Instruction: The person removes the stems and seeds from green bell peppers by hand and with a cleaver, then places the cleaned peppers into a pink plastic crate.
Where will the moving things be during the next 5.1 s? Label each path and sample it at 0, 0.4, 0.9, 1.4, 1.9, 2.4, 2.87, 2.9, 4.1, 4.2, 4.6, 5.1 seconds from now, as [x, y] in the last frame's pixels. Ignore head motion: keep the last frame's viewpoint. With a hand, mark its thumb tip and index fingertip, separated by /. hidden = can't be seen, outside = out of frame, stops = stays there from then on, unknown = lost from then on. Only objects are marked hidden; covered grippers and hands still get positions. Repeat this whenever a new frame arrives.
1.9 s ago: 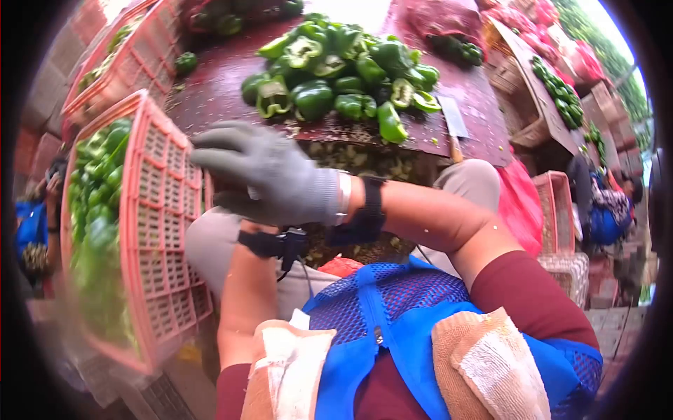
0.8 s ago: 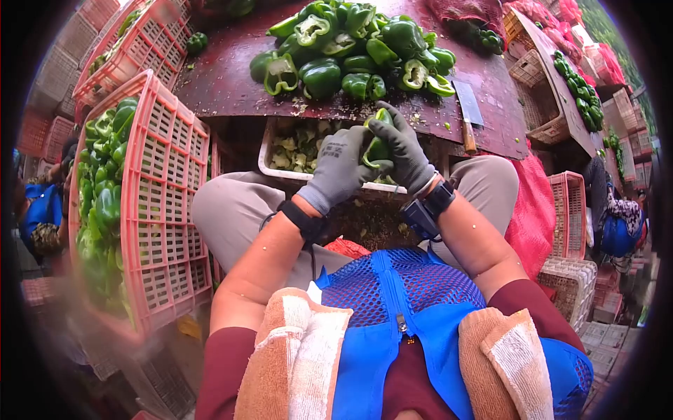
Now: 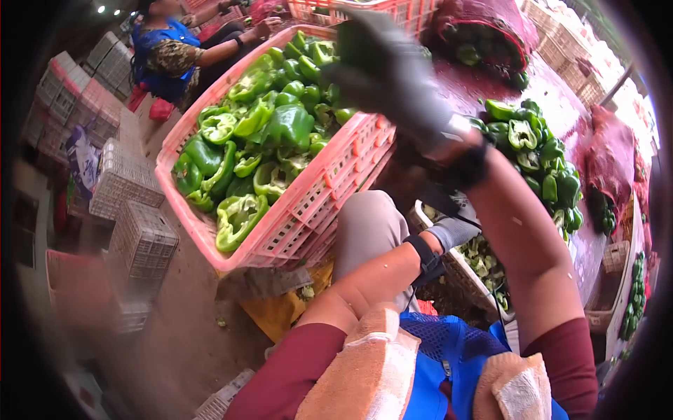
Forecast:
split green bell pepper: [528, 208] [528, 208] [533, 205] [527, 215] [550, 220] [527, 245] [501, 273] [502, 273] [513, 247] [520, 256] [507, 270] [498, 167]
torn green pepper piece: hidden hidden hidden hidden [500, 202] [490, 216] [517, 245] [518, 244] hidden hidden hidden hidden
left hand: [482, 215]/[478, 200] [469, 252]/[472, 236] [501, 237]/[500, 221] [515, 223]/[520, 201] [500, 199]/[509, 177] [491, 194]/[501, 182] [519, 254]/[529, 230] [520, 256]/[530, 231] [502, 268]/[510, 218] [517, 273]/[517, 224] [494, 260]/[514, 229] [477, 221]/[476, 203]
right hand: [327, 80]/[331, 30] [421, 147]/[427, 121] [543, 204]/[544, 197] [542, 219]/[540, 207] [556, 230]/[553, 223] [542, 231]/[530, 222] [504, 246]/[502, 241] [506, 246]/[503, 242] [520, 243]/[516, 231] [534, 244]/[522, 238] [511, 259]/[498, 250] [506, 154]/[491, 132]

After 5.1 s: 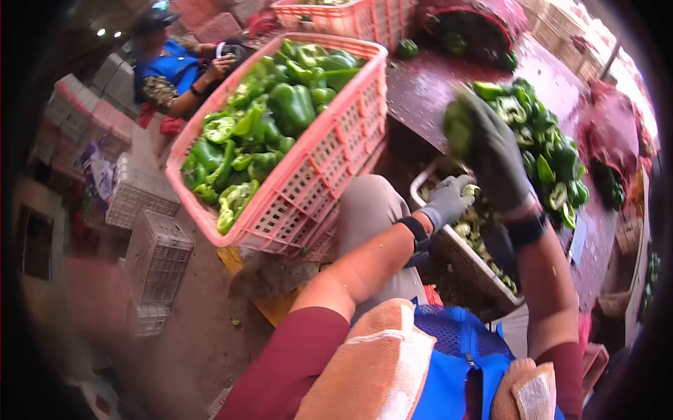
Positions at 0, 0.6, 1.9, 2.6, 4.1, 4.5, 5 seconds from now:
large dark green pepper half: [497, 150] [495, 146] [493, 210] [228, 175] [237, 173] stops
green pepper half with pale core: [470, 129] [470, 129] [470, 129] [470, 129] [484, 244] [481, 243] [286, 121]
left hand: [470, 198]/[469, 181] [477, 184]/[473, 173] [497, 237]/[503, 231] [469, 204]/[468, 180] [480, 241]/[501, 219] [492, 203]/[484, 191] [479, 203]/[474, 196]
right hand: [466, 112]/[453, 97] [486, 157]/[494, 136] [500, 212]/[495, 199] [225, 225]/[210, 193] [494, 209]/[479, 208] [494, 205]/[478, 214] [282, 113]/[281, 68]

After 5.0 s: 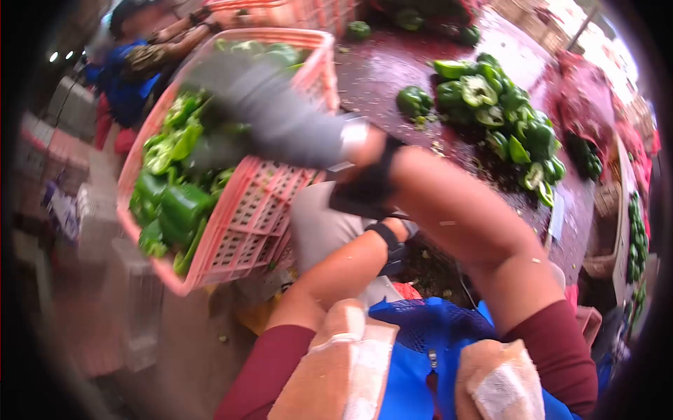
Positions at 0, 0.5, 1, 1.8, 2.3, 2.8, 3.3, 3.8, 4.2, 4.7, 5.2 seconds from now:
rounded dark green pepper: [414, 102] [407, 96] [442, 149] [462, 174] [394, 65] [292, 50] stops
light green pepper piece: hidden hidden hidden hidden hidden hidden hidden hidden [503, 143] [488, 172] [481, 190]
left hand: [450, 197]/[444, 189] [451, 212]/[443, 202] [442, 172]/[438, 139] [456, 181]/[459, 174] [390, 145]/[397, 144] [390, 133]/[394, 130] [390, 133]/[406, 127] [437, 165]/[440, 160] [453, 177]/[454, 170] [487, 188]/[487, 170] [475, 205]/[479, 178]
right hand: [200, 154]/[190, 95] [400, 107]/[399, 83] [452, 140]/[436, 143] [463, 165]/[456, 164] [366, 78]/[366, 44] [292, 38]/[289, 22] [408, 147]/[406, 138] [292, 79]/[289, 68] [503, 153]/[514, 131] [501, 180]/[496, 164] [475, 190]/[481, 173]

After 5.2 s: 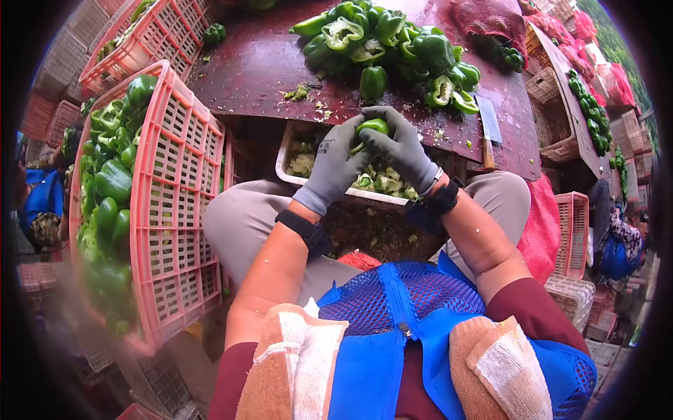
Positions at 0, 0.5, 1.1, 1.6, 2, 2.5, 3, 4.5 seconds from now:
cleaver with wooden handle: [489, 125] [489, 125] [489, 125] [489, 124] [496, 142] [388, 151] [394, 153] [496, 122]
light green pepper piece: [371, 130] [364, 124] [387, 142] [386, 143] [391, 135] [382, 131] [385, 136] hidden
small dark green pepper piece: [372, 83] [372, 83] [372, 83] [372, 83] [372, 83] [372, 83] [372, 83] [389, 81]
left hand: [371, 149]/[364, 119] [373, 132]/[365, 119] [387, 151]/[378, 128] [390, 146]/[378, 125] [397, 144]/[391, 128] [377, 147]/[377, 136] [375, 153]/[378, 140] [396, 95]/[378, 75]
right hand: [362, 133]/[365, 112] [374, 112]/[372, 117] [404, 123]/[394, 117] [481, 140]/[492, 125] [492, 144]/[495, 136] [421, 199]/[421, 166] [426, 194]/[424, 167] [491, 137]/[502, 123]

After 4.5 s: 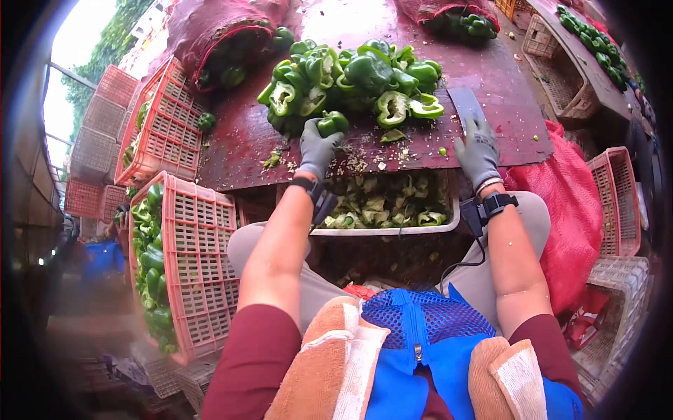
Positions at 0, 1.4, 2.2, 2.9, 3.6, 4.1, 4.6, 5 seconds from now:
light green pepper piece: hidden [438, 149] [395, 149] [387, 152] [387, 152] [384, 150] [380, 149] [378, 148]
green pepper half with pale core: [392, 108] [391, 103] [372, 135] [385, 195] [381, 181] [309, 198] [139, 284] hidden
left hand: [343, 135]/[324, 122] [413, 129]/[398, 104] [363, 131]/[365, 126] [387, 218]/[388, 192] [349, 175]/[350, 164] [285, 218]/[296, 193] [143, 295]/[132, 283] [141, 279]/[131, 262]
right hand: [458, 136]/[467, 114] [444, 136]/[444, 122] [404, 165]/[404, 150] [392, 188]/[383, 187] [395, 181]/[390, 164] [318, 205]/[309, 174] [359, 159]/[356, 140] [378, 159]/[377, 132]

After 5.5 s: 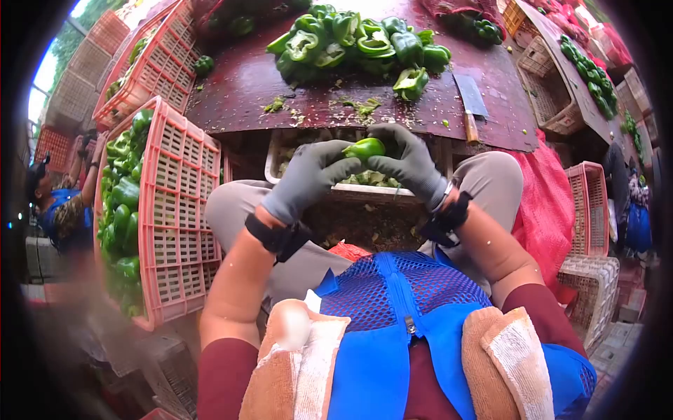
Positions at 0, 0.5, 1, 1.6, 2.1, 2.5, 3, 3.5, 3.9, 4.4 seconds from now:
light green pepper piece: [365, 150] [390, 149] [446, 114] [443, 115] [440, 130] [427, 111] [231, 190] hidden hidden hidden
hollow green pepper piece: [410, 83] [410, 83] [412, 85] [423, 118] [424, 126] [424, 126] [280, 145] hidden hidden hidden
left hand: [359, 163]/[359, 149] [390, 193]/[390, 186] [397, 111]/[405, 75] [426, 124]/[441, 108] [443, 124]/[443, 109] [394, 101]/[388, 84] [226, 187]/[218, 148] [106, 272]/[94, 264] [118, 256]/[113, 247] [96, 264]/[89, 252]
right hand: [371, 159]/[369, 131] [379, 152]/[373, 148] [442, 98]/[442, 98] [442, 94]/[438, 96] [428, 121]/[426, 110] [439, 112]/[439, 101] [275, 166]/[262, 101] [306, 136]/[303, 113] [308, 144]/[308, 128] [376, 54]/[374, 45]

